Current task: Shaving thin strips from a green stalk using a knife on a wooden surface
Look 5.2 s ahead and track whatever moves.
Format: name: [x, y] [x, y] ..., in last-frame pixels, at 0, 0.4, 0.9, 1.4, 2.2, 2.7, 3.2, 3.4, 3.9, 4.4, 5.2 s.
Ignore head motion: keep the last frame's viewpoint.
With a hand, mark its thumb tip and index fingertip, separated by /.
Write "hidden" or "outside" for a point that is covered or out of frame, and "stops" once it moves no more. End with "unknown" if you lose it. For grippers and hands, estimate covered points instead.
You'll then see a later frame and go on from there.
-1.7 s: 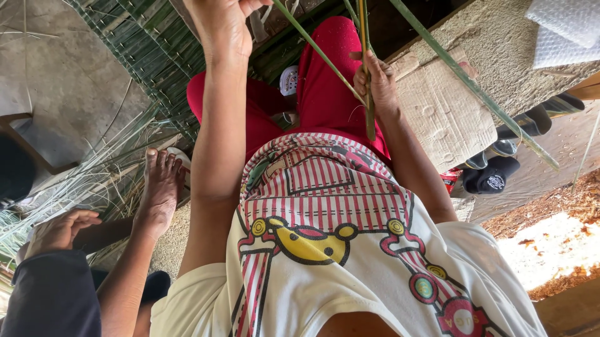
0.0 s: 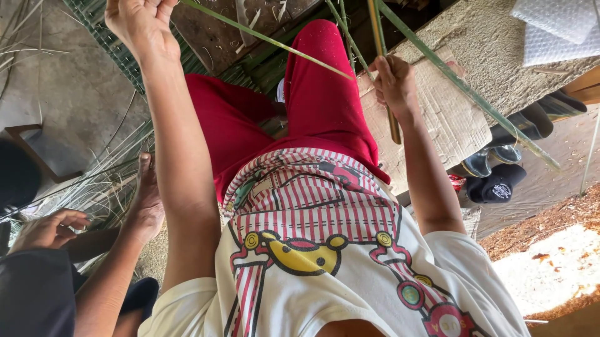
thin green strip: [267, 39] [273, 42] [242, 18] [249, 21] [262, 26] [258, 21] [274, 18] [281, 17] [301, 12] [350, 27] [359, 65]
thick split stalk with pale inner side: [384, 66] [382, 46] [376, 35] [351, 28] [332, 20] [319, 28] [315, 37] stops
right hand: [379, 59]/[371, 73] [379, 67]/[375, 77] [381, 86]/[380, 84] [366, 77]/[366, 74] [359, 70]/[362, 61] [361, 78]/[358, 71] [355, 38]/[342, 39] [359, 31]/[346, 35] [339, 40]/[347, 21] [391, 64]/[389, 66] [468, 118]/[473, 112]

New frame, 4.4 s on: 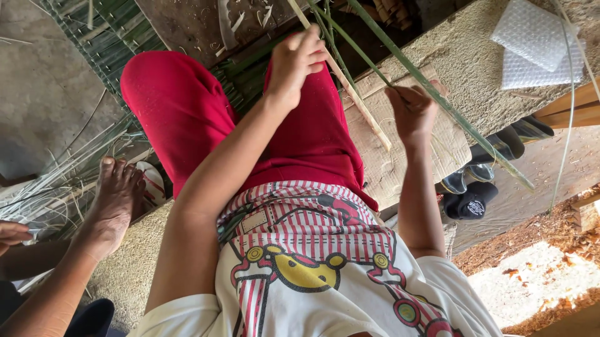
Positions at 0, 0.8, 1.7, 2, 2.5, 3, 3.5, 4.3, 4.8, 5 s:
thin green strip: [356, 49] [360, 85] [331, 48] [335, 67] [331, 67] [334, 73] [347, 72] [349, 73] [360, 81] [369, 79]
left hand: [308, 29]/[314, 30] [216, 13]/[243, 17] [304, 19]/[311, 2] [302, 33]/[308, 27] [272, 15]/[286, 17] [267, 14]/[274, 16] [309, 24]/[315, 16] [292, 13]/[314, 10] [301, 19]/[307, 9] [313, 26]/[320, 14]
right hand: [390, 88]/[388, 90] [459, 145]/[463, 140] [435, 105]/[449, 85] [351, 89]/[352, 80] [353, 96]/[354, 92] [377, 119]/[375, 112] [381, 107]/[388, 89] [374, 96]/[373, 88] [404, 124]/[406, 117] [396, 113]/[402, 98]

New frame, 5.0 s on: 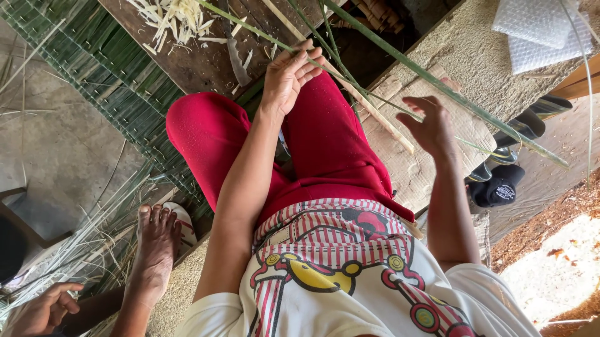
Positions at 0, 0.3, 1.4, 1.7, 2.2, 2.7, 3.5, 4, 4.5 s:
thin green strip: [366, 92] [352, 83] [331, 67] [337, 69] [433, 117] [439, 129] [423, 103] [417, 99] [436, 106]
left hand: [304, 55]/[308, 43] [320, 61]/[326, 51] [267, 27]/[272, 19] [265, 22]/[274, 34] [251, 18]/[259, 32] [250, 34]/[242, 35] [252, 38]/[248, 39] stops
right hand: [398, 117]/[402, 101] [370, 95]/[369, 85] [374, 99]/[370, 93] [371, 94]/[371, 87] [379, 88]/[377, 82] [374, 82]/[372, 74] [355, 34]/[353, 25] [354, 39]/[356, 32] [345, 36]/[345, 33]

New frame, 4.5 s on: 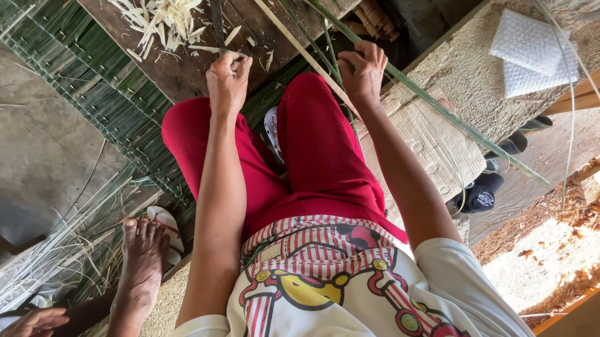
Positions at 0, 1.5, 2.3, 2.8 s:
thin green strip: [427, 131] [314, 79] [320, 80] [397, 160]
left hand: [249, 60]/[245, 62] [296, 68]/[301, 71] [277, 58]/[282, 59] outside/[255, 1]
right hand: [340, 59]/[341, 56] [424, 121]/[434, 98] [451, 202]/[467, 191] [458, 195]/[456, 188]

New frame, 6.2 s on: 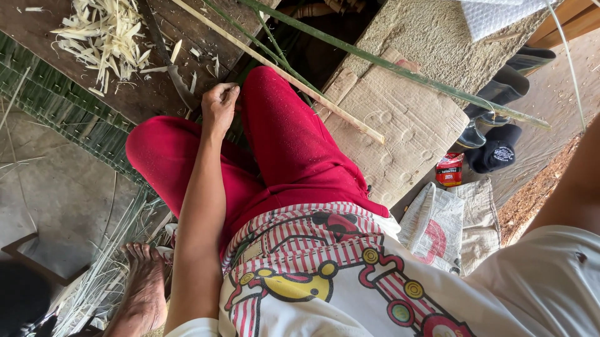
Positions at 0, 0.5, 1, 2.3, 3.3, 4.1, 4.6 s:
long thin strip with pale underside: [258, 43] [258, 43] [258, 43] [296, 81] [337, 98] [370, 132] [360, 135]
left hand: [237, 89]/[237, 88] [238, 92]/[237, 90] [237, 93]/[236, 90] [224, 87]/[228, 86] [208, 82]/[210, 80] [191, 97]/[175, 90] [170, 92]/[168, 88]

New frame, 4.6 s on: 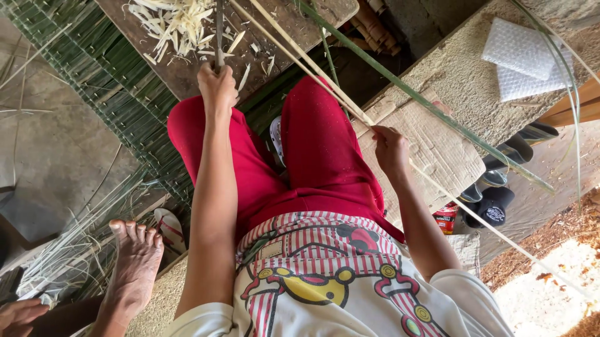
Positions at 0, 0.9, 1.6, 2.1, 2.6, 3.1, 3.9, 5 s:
long thin strip with pale underside: [398, 152] [353, 140] [354, 147] [356, 141] [350, 136] [342, 125] [347, 129] [342, 132]
knife with grey handle: [219, 36] [227, 35] [226, 41] [219, 47] [202, 44] [193, 52] [198, 54] [193, 45]
left hand: [225, 70]/[224, 66] [262, 51]/[254, 54] [235, 56]/[242, 53] [217, 53]/[201, 70] [205, 44]/[186, 75] [210, 52]/[193, 78] [215, 51]/[196, 77] [192, 42]/[182, 71]
right hand: [380, 135]/[372, 127] [421, 193]/[416, 186] [283, 88]/[285, 87] [298, 72]/[300, 75] [301, 77]/[302, 78] [307, 75]/[307, 79] [306, 77]/[306, 77] [302, 84]/[303, 81]

